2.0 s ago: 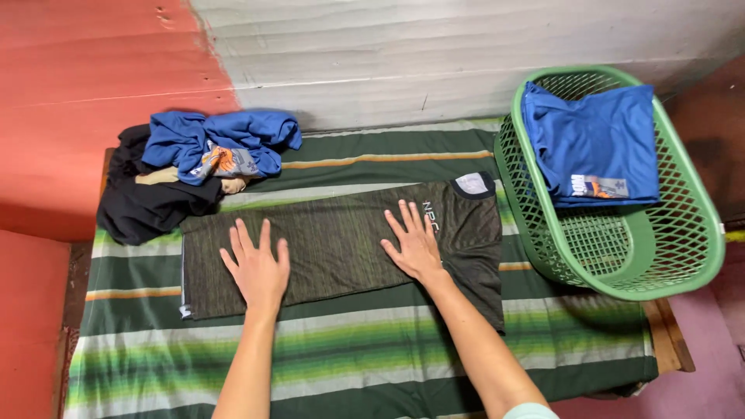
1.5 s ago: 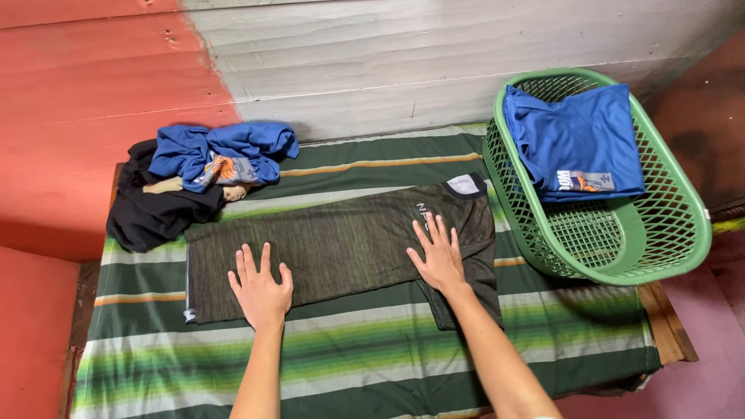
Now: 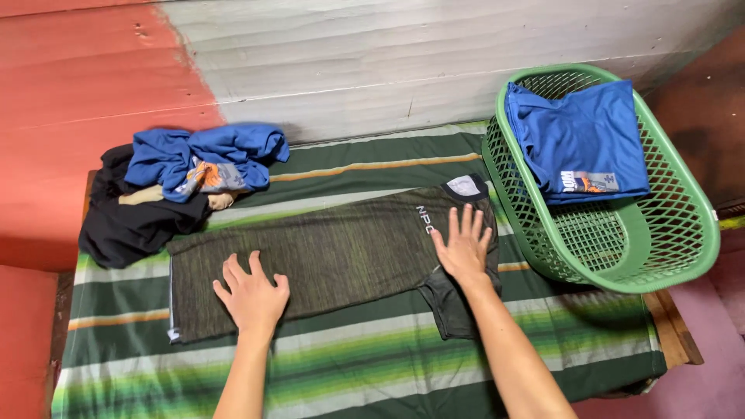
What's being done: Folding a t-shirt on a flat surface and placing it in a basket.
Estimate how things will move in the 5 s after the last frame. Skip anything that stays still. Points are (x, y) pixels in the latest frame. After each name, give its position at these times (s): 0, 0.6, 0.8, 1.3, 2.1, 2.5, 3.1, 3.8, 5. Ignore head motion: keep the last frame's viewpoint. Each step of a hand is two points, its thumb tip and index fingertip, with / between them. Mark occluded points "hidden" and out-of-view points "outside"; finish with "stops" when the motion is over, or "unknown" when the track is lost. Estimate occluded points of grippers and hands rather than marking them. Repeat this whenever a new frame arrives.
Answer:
left hand: (278, 274)/(255, 250) (311, 243)/(296, 219) (307, 222)/(297, 198) (309, 245)/(297, 219) (292, 259)/(278, 236) (284, 267)/(269, 245) (283, 267)/(270, 245) (280, 269)/(269, 248) (283, 279)/(267, 253)
right hand: (433, 232)/(455, 207) (372, 223)/(383, 192) (383, 201)/(384, 173) (405, 221)/(412, 194) (384, 256)/(388, 226) (385, 255)/(388, 226) (388, 255)/(390, 225) (388, 260)/(391, 228) (379, 256)/(381, 223)

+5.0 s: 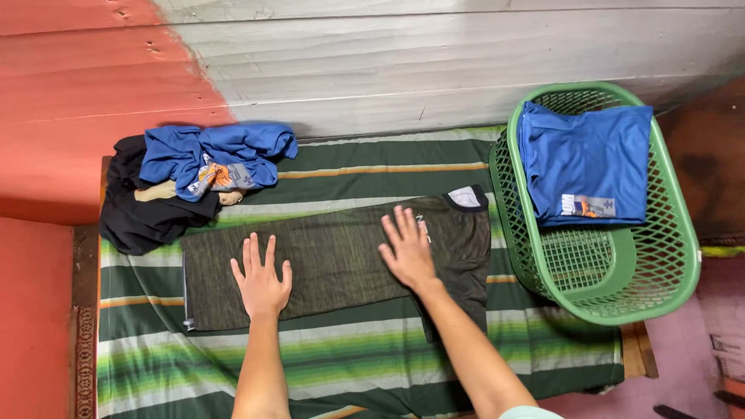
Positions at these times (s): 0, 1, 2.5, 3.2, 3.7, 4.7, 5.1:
left hand: (286, 263)/(271, 236) (266, 270)/(250, 248) (314, 260)/(300, 233) (314, 258)/(299, 232) (312, 260)/(297, 233) (430, 260)/(428, 256) (411, 247)/(404, 241)
right hand: (381, 247)/(385, 216) (406, 244)/(416, 215) (378, 253)/(380, 220) (446, 243)/(459, 214) (401, 264)/(404, 234) (483, 277)/(466, 260) (449, 266)/(445, 248)

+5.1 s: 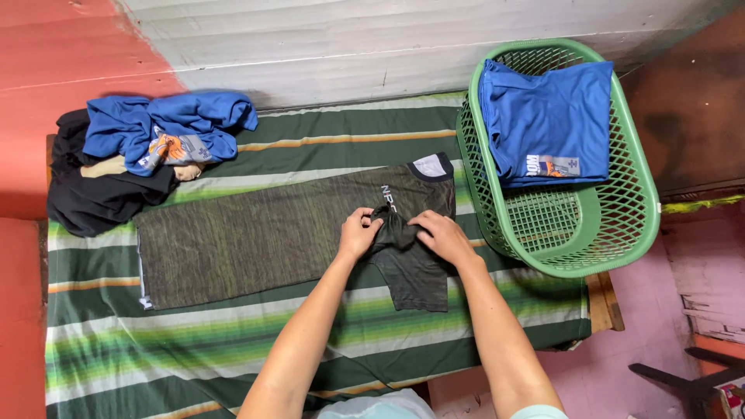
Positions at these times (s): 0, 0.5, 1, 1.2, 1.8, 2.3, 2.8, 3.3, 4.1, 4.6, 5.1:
left hand: (379, 220)/(373, 214) (367, 224)/(360, 201) (294, 230)/(282, 207) (292, 230)/(281, 206) (288, 231)/(279, 207) (289, 231)/(280, 207) (289, 230)/(279, 206) (291, 230)/(282, 207) (397, 233)/(396, 232) (386, 223)/(377, 204) (381, 220)/(381, 209)
right hand: (417, 235)/(412, 218) (427, 206)/(435, 187) (389, 222)/(391, 195) (388, 219)/(389, 193) (390, 218)/(396, 186) (401, 207)/(412, 177) (385, 221)/(388, 190) (405, 227)/(406, 205) (443, 255)/(428, 237) (423, 218)/(424, 213) (423, 204)/(428, 197)

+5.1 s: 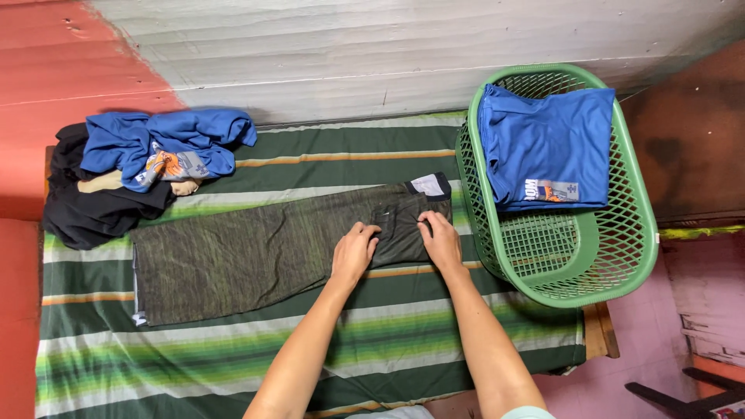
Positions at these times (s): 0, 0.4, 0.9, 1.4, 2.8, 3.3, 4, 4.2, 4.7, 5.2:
left hand: (376, 240)/(376, 228) (372, 237)/(377, 218) (380, 247)/(379, 217) (373, 248)/(366, 215) (291, 249)/(279, 221) stops
right hand: (419, 224)/(424, 217) (427, 222)/(425, 215) (398, 227)/(401, 204) (394, 226)/(404, 197) (395, 240)/(403, 207) (393, 244)/(402, 212) (422, 226)/(439, 199) (372, 246)/(380, 213) (384, 240)/(396, 208) (388, 237)/(402, 207)

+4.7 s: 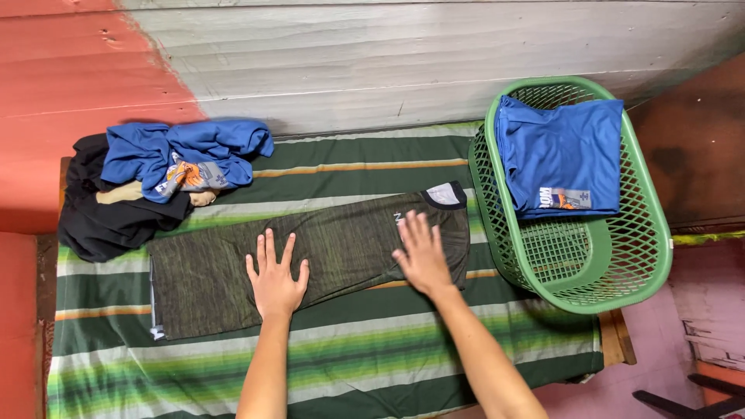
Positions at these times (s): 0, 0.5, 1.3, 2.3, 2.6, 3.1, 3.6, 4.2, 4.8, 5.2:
left hand: (306, 261)/(292, 233) (305, 259)/(291, 232) (304, 259)/(291, 231) (305, 259)/(291, 231) (306, 259)/(293, 231) (305, 261)/(292, 233) (305, 256)/(289, 231) (353, 291)/(352, 275) (299, 299)/(279, 267) (287, 286)/(270, 255)
right hand: (397, 250)/(408, 218) (400, 247)/(414, 216) (425, 242)/(437, 213) (404, 252)/(411, 222) (393, 248)/(402, 216) (433, 238)/(445, 210) (436, 259)/(442, 244) (406, 238)/(399, 225) (409, 260)/(412, 231) (334, 258)/(329, 228)

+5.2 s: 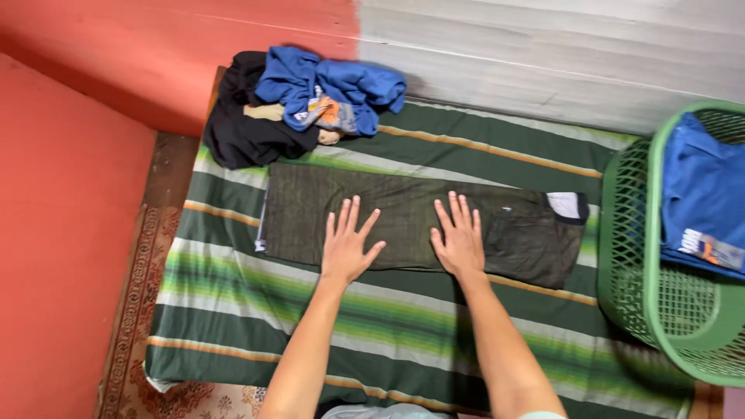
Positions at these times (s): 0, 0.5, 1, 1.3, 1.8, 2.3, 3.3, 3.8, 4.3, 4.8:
dark olive green t-shirt: (413, 225) (413, 225) (401, 227) (405, 223) (459, 155) (442, 192) (474, 134) (447, 211) (440, 220) (436, 227)
left hand: (382, 242)/(375, 208) (377, 219)/(368, 185) (325, 192)/(321, 171) (318, 190)/(319, 173) (324, 140)/(326, 118) (334, 211)/(340, 199) (324, 165)/(334, 148) (311, 222)/(321, 212) (298, 233)/(314, 214) (350, 232)/(358, 215)
right hand: (432, 231)/(437, 200) (436, 229)/(441, 199) (530, 219)/(530, 195) (522, 226)/(529, 209) (619, 189)/(626, 174) (557, 247)/(560, 233) (642, 209)/(637, 189) (556, 274)/(554, 256) (569, 295)/(568, 270) (500, 248)/(505, 228)

